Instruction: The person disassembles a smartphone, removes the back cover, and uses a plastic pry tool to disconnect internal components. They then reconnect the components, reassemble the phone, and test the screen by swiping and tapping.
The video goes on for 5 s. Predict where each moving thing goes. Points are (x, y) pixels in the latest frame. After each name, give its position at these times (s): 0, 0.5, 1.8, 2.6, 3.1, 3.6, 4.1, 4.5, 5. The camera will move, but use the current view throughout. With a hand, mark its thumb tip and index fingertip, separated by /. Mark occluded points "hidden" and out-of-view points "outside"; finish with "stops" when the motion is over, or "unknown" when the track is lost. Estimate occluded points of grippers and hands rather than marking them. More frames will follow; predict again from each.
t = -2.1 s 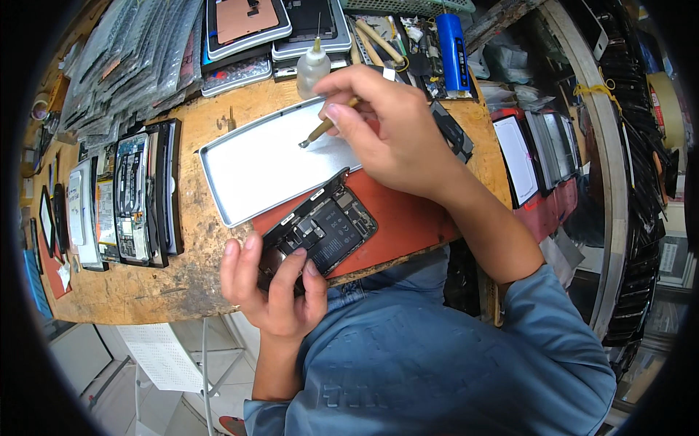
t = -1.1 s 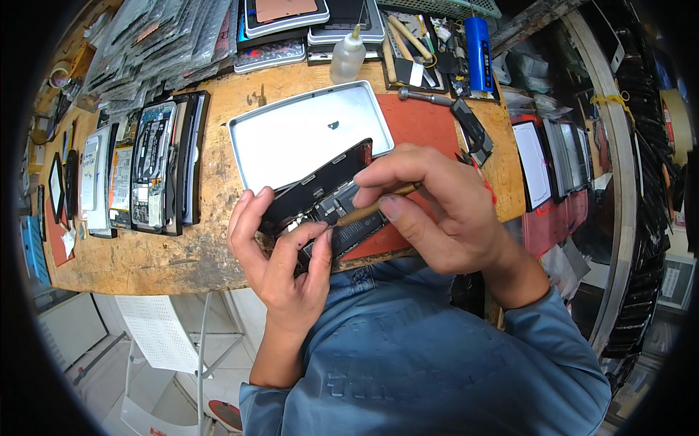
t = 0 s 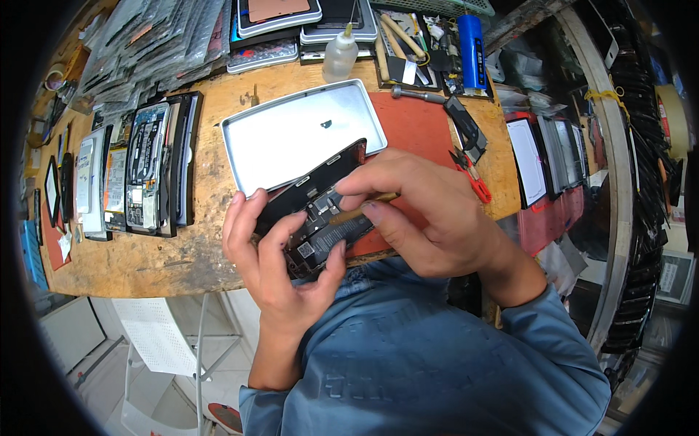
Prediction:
left hand: (325, 241)/(304, 223) (308, 241)/(303, 229) (291, 239)/(279, 211) (264, 236)/(230, 198) (267, 236)/(254, 205) (280, 239)/(278, 212) (283, 239)/(286, 217) (286, 236)/(288, 217) (300, 231)/(298, 218)
right hand: (369, 206)/(343, 180) (366, 204)/(341, 183) (348, 237)/(327, 209) (354, 230)/(326, 199) (361, 205)/(330, 171) (354, 211)/(329, 180) (354, 207)/(331, 176) (354, 230)/(325, 213) (374, 207)/(356, 196)

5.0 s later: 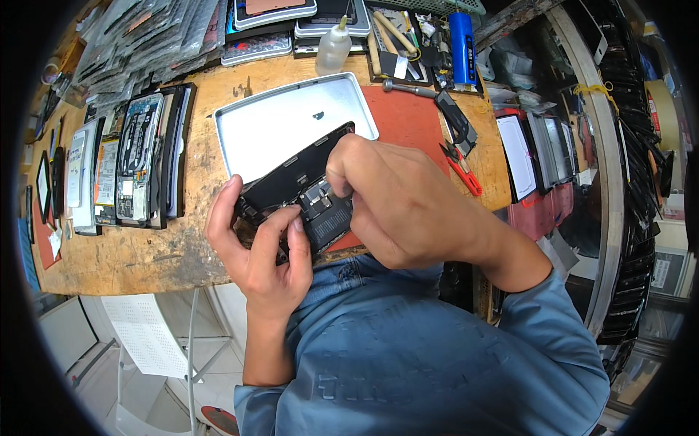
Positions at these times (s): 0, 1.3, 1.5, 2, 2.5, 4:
left hand: (291, 224)/(289, 210) (267, 224)/(266, 213) (265, 223)/(264, 212) (271, 222)/(268, 219) (277, 222)/(269, 219) (271, 223)/(265, 215)
right hand: (366, 196)/(349, 184) (312, 232)/(313, 222) (311, 240)/(306, 230) (335, 223)/(321, 218) (336, 220)/(322, 213) (339, 197)/(331, 187)

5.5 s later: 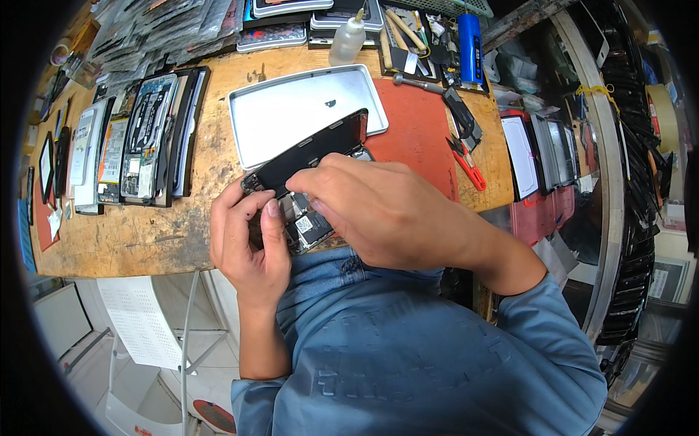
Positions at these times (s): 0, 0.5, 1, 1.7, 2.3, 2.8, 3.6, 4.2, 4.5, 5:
right hand: (324, 212)/(300, 184) (328, 218)/(298, 189) (321, 224)/(296, 197) (331, 211)/(312, 202) (328, 194)/(333, 181) (324, 199)/(323, 190) (325, 211)/(300, 173) (323, 190)/(283, 146) (316, 187)/(278, 148) (324, 204)/(283, 159)

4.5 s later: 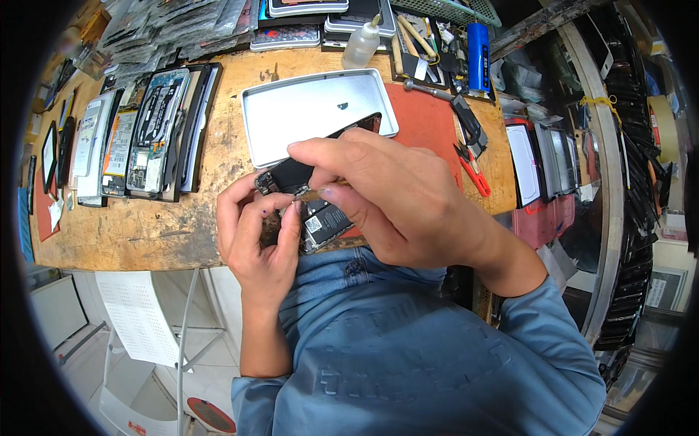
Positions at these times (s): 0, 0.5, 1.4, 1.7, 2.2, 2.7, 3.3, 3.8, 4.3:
left hand: (291, 205)/(284, 197) (291, 205)/(285, 198) (268, 244)/(246, 199) (262, 239)/(236, 186) (261, 228)/(233, 182) (271, 216)/(253, 197) (270, 214)/(259, 196) (270, 212)/(260, 194) (271, 209)/(267, 196)
right hand: (331, 187)/(296, 146) (337, 204)/(301, 158) (335, 212)/(301, 173) (340, 220)/(293, 185) (341, 213)/(308, 192) (333, 213)/(311, 190) (341, 215)/(306, 190) (339, 218)/(300, 192) (334, 221)/(331, 206)

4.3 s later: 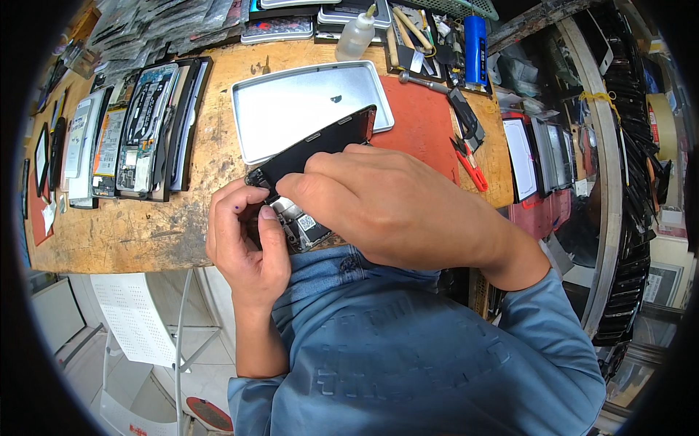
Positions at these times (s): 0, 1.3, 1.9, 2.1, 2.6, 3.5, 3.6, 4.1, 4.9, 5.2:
black smartphone: (309, 182) hidden (309, 183) (309, 183) (311, 183) (320, 197) (323, 200) (294, 121) (246, 59) (253, 61)
right hand: (328, 218)/(325, 203) (325, 221)/(292, 194) (325, 224)/(303, 195) (319, 224)/(315, 207) (316, 216)/(294, 185) (402, 188)/(388, 140) (369, 215)/(350, 165) (325, 192)/(332, 90) (284, 150)/(276, 69) (290, 149)/(277, 76)

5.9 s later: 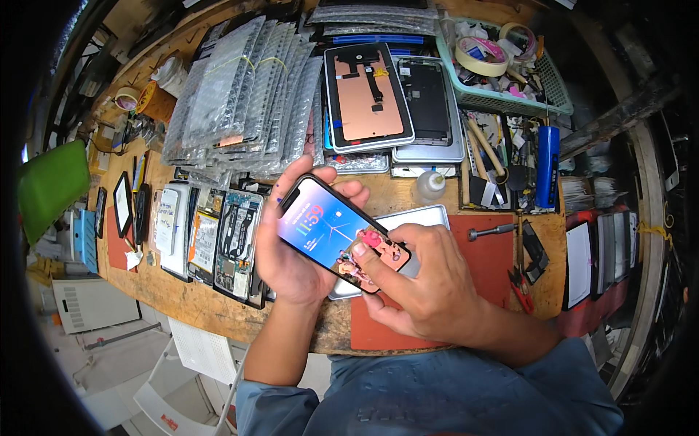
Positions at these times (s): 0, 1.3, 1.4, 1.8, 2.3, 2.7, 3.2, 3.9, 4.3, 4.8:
black smartphone: (342, 233) (326, 226) (318, 233) (337, 256) (338, 263) (320, 252) (310, 246) (346, 197) (345, 194) (348, 190)
left hand: (259, 206)/(302, 154) (294, 196)/(295, 155) (269, 200)/(275, 153) (265, 234)/(272, 177) (279, 248)/(285, 198) (232, 222)/(236, 171) (222, 211)/(234, 159) (340, 225)/(338, 265) (358, 238)/(359, 270) (389, 248)/(377, 271)
right hand: (375, 293)/(359, 252) (368, 288)/(355, 243) (360, 292)/(363, 238) (369, 281)/(376, 270) (371, 280)/(380, 274) (362, 293)/(369, 267) (370, 272)/(369, 256) (408, 209)/(387, 229) (411, 207)/(389, 224) (418, 205)/(391, 216)

